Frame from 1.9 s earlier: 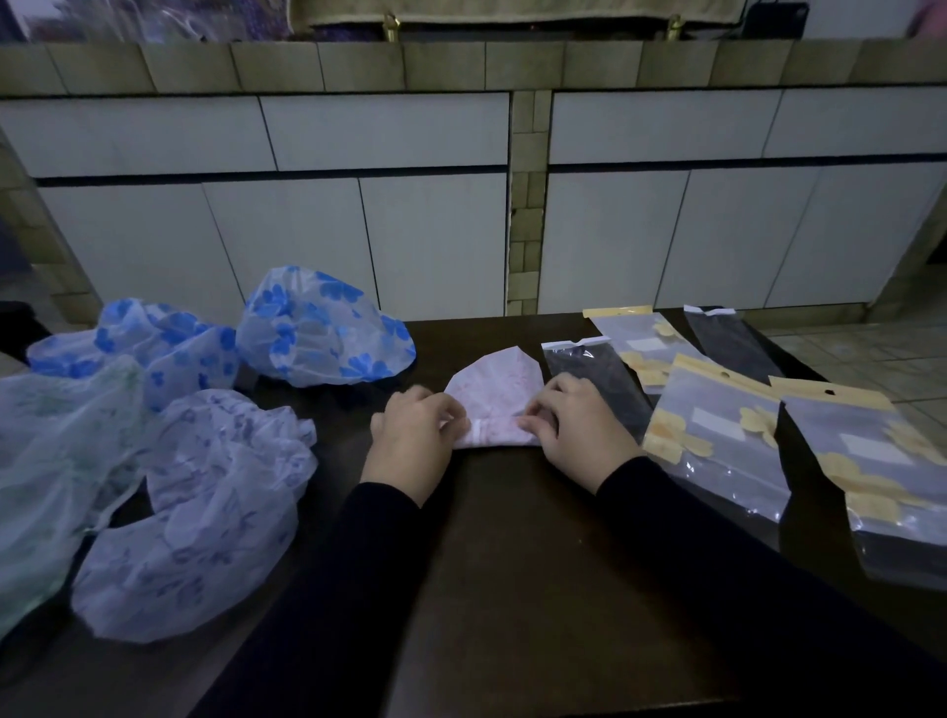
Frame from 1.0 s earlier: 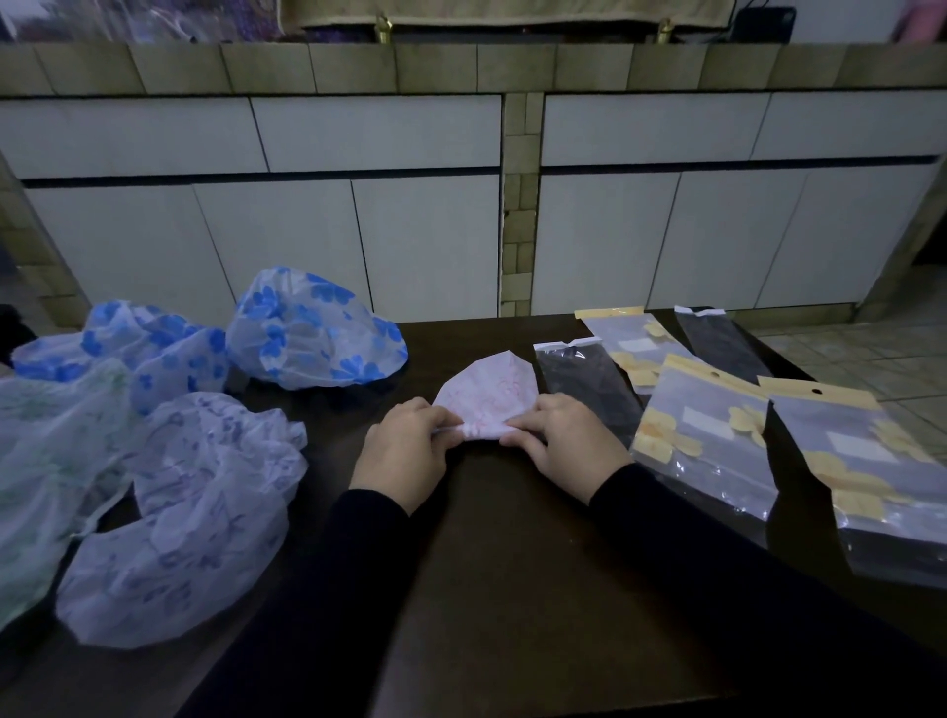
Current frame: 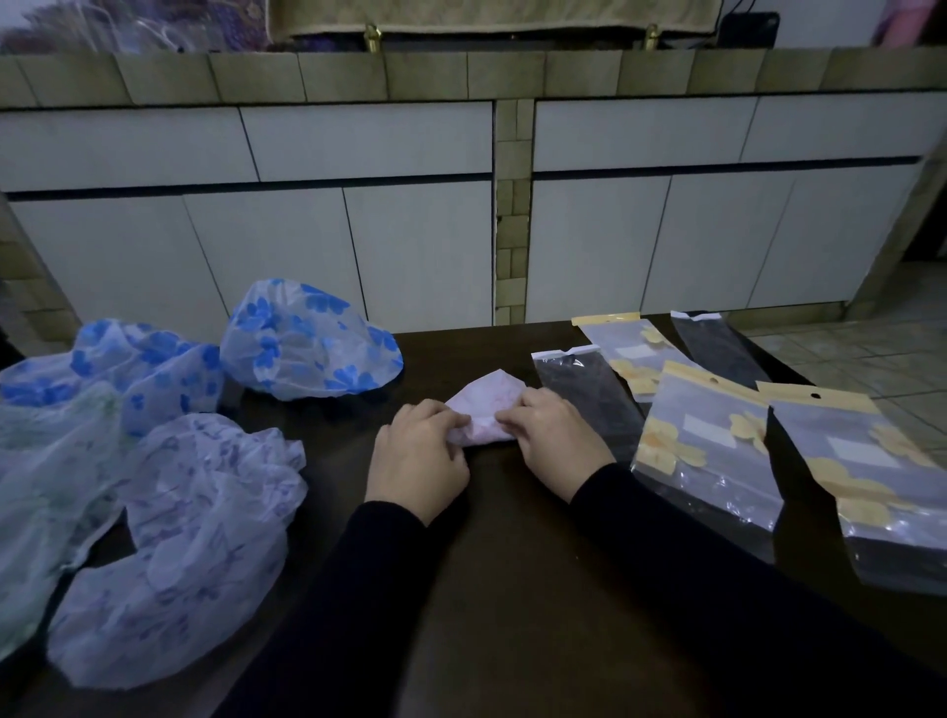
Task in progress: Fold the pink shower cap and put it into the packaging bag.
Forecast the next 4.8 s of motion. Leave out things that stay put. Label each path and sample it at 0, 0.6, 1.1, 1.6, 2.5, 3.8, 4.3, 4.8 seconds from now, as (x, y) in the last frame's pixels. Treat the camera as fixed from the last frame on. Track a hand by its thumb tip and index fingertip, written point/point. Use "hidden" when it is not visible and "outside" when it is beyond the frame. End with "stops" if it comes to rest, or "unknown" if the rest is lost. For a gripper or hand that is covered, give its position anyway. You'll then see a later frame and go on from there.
pink shower cap: (484, 409) (488, 407) (492, 417) (491, 424) (492, 425) (486, 408) (476, 400) (452, 376)
clear packaging bag with white header: (589, 392) (589, 392) (589, 392) (589, 392) (589, 392) (577, 385) (541, 369) (515, 389)
left hand: (460, 430)/(471, 402) (470, 430)/(478, 404) (461, 417)/(468, 402) (466, 429)/(485, 404) (476, 411)/(476, 409) (477, 410)/(473, 391) (465, 401)/(456, 388) (440, 386)/(429, 374)
right hand: (510, 421)/(496, 416) (499, 425)/(492, 408) (508, 421)/(503, 415) (512, 408)/(505, 401) (502, 402)/(512, 399) (546, 432)/(578, 399) (546, 372)/(550, 377) (535, 386)/(528, 373)

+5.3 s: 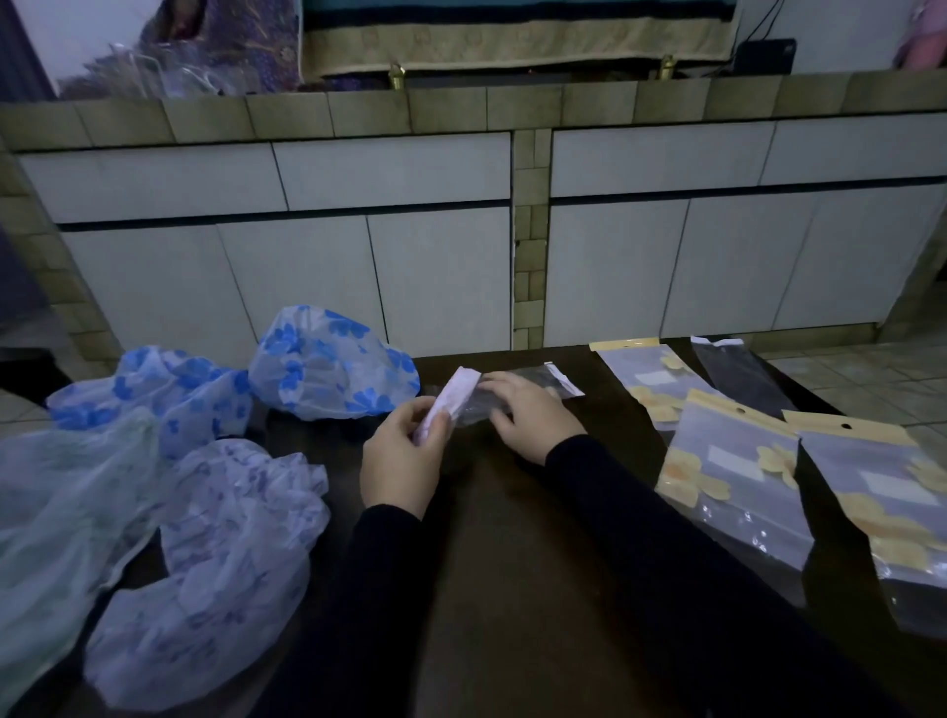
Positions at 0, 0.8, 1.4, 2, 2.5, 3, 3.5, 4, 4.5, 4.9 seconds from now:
pink shower cap: (448, 403) (470, 444) (486, 427) (495, 426) (494, 423) (508, 422) (511, 413) (501, 380) (495, 366) (518, 364)
clear packaging bag with white header: (519, 388) (529, 409) (524, 403) (529, 408) (527, 408) (523, 416) (524, 408) (513, 378) (506, 365) (518, 365)
left hand: (443, 412)/(436, 396) (458, 435)/(460, 430) (469, 421)/(457, 418) (487, 423)/(472, 403) (445, 421)/(440, 404) (471, 416)/(457, 400) (454, 426)/(435, 404) (456, 438)/(430, 425) (455, 437)/(430, 426) (397, 414)/(350, 380)
right hand: (490, 407)/(475, 381) (510, 409)/(497, 403) (509, 405)/(498, 401) (515, 418)/(498, 395) (538, 405)/(517, 381) (524, 421)/(506, 395) (527, 412)/(510, 382) (517, 382)/(508, 362) (502, 368)/(492, 345) (404, 409)/(395, 368)

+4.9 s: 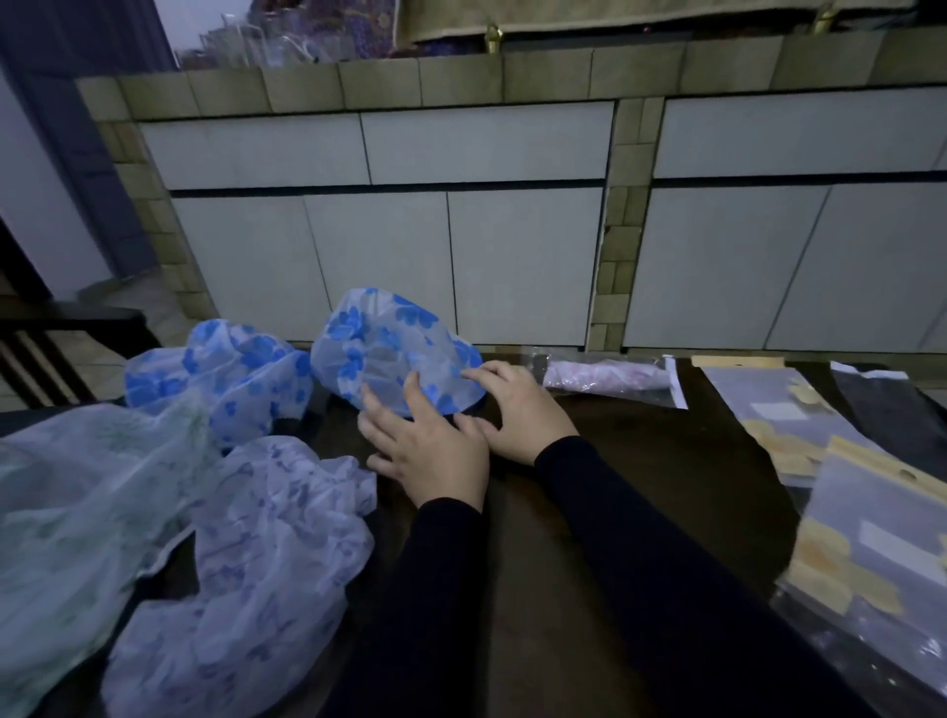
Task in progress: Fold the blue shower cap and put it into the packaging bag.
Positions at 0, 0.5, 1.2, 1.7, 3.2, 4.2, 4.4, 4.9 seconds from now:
blue floral shower cap: (394, 352) (398, 339) (630, 396) (609, 442) (622, 498) (613, 487) (614, 503) (609, 508)
left hand: (459, 420)/(412, 376) (447, 395)/(398, 344) (536, 363)/(494, 315) (531, 397)/(533, 402) (559, 400)/(559, 394) (512, 423)/(514, 377) (544, 386)/(531, 394) (468, 392)/(473, 427)
right hand: (468, 414)/(462, 366) (470, 414)/(459, 373) (751, 314)/(730, 335) (690, 418)/(728, 319) (568, 404)/(548, 346) (667, 387)/(649, 364) (598, 390)/(603, 382) (661, 364)/(670, 384)

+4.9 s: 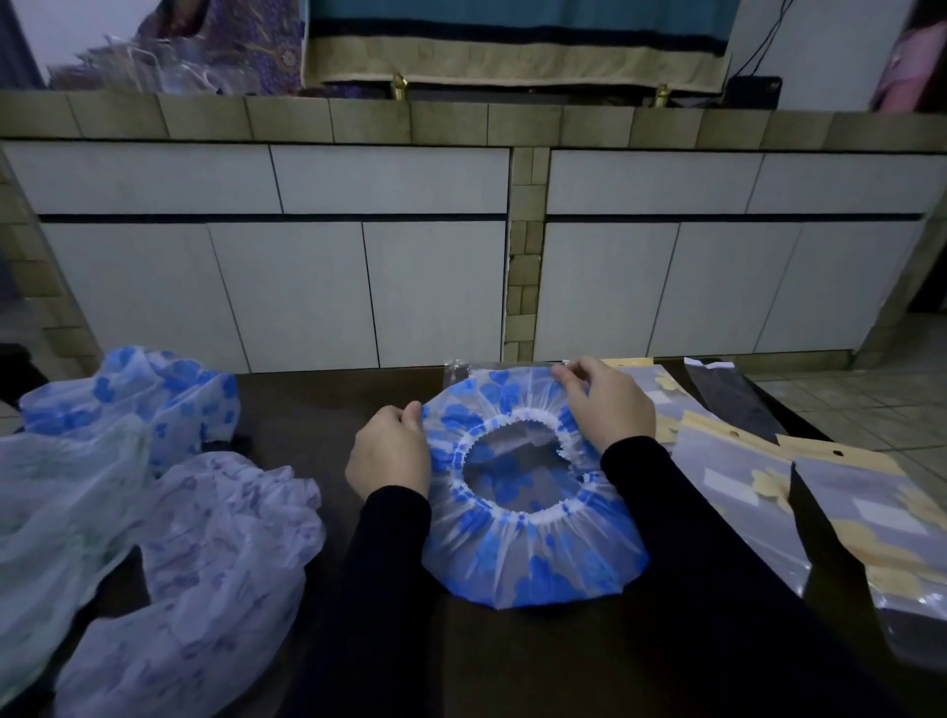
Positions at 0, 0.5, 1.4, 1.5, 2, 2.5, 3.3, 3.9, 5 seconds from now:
blue floral shower cap: (528, 486) (521, 490) (501, 477) (495, 482) (493, 509) (493, 515) (481, 514) (487, 496) (510, 447)
left hand: (402, 399)/(408, 430) (464, 394)/(469, 387) (481, 451)/(457, 422) (482, 459)/(443, 438) (493, 435)/(507, 405) (514, 469)/(460, 441) (457, 446)/(452, 433) (528, 552)/(456, 466) (435, 457)/(439, 458)
right hand: (559, 363)/(568, 380) (535, 383)/(526, 382) (513, 454)/(527, 389) (509, 470)/(533, 408) (528, 464)/(521, 434) (519, 473)/(532, 441) (494, 480)/(511, 471) (501, 496)/(500, 455) (560, 476)/(561, 433)

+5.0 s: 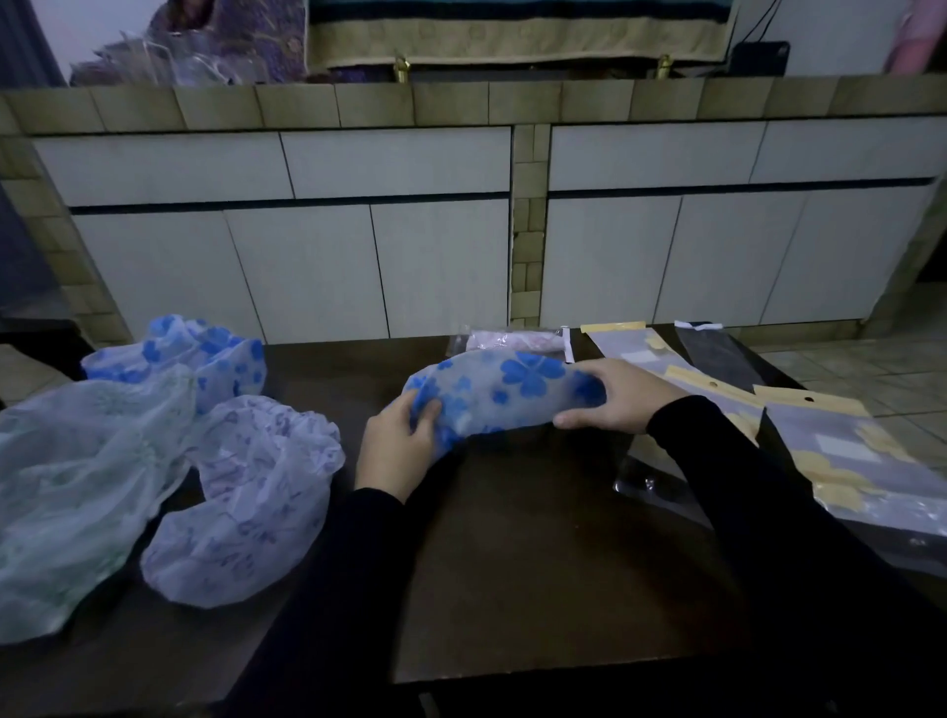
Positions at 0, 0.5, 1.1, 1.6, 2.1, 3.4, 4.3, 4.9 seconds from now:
blue floral shower cap: (503, 392) (505, 406) (500, 412) (492, 415) (494, 402) (486, 436) (484, 434) (495, 473)
left hand: (438, 402)/(441, 403) (422, 420)/(416, 404) (457, 375)/(442, 361) (427, 388)/(417, 390) (473, 400)/(479, 385) (510, 450)/(459, 410) (501, 463)/(493, 416) (476, 429)/(483, 420)
right hand: (547, 416)/(549, 382) (570, 375)/(581, 373) (537, 373)/(551, 372) (526, 363)/(539, 361) (484, 397)/(480, 376) (495, 426)/(498, 386) (498, 406)/(497, 389) (524, 469)/(488, 451)

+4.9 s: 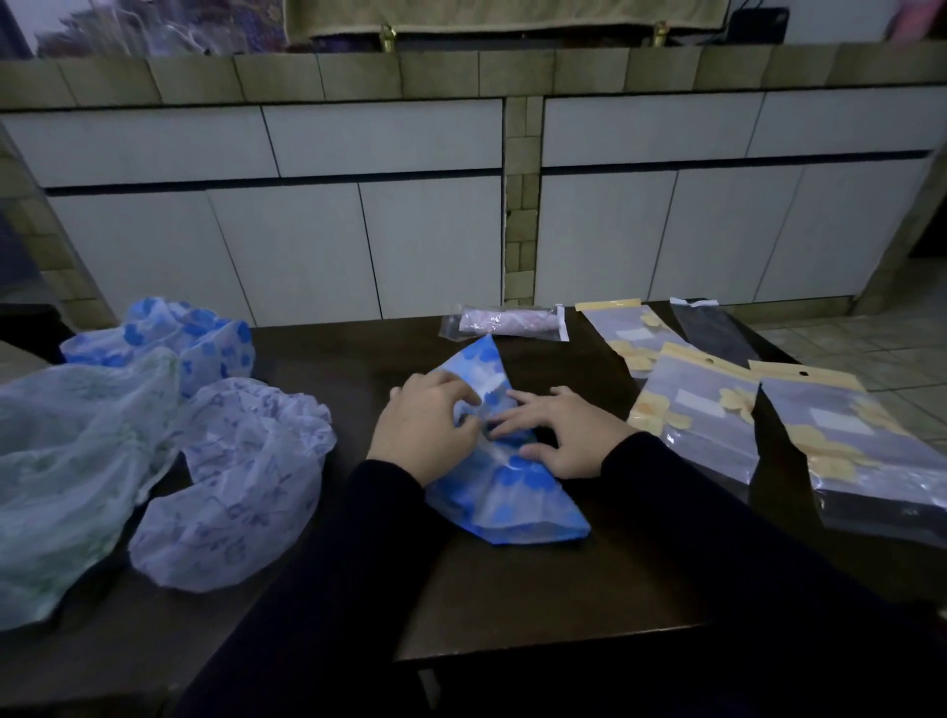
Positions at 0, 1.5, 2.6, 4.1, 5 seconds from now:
blue floral shower cap: (490, 452) (477, 421) (458, 412) (467, 405) (468, 406)
left hand: (470, 408)/(477, 399) (471, 410)/(473, 380) (508, 486)/(490, 470) (488, 483)/(487, 461) (471, 439)/(448, 453)
right hand: (519, 447)/(483, 430) (527, 438)/(516, 435) (527, 461)/(520, 462) (517, 454)/(522, 448) (506, 425)/(523, 439)

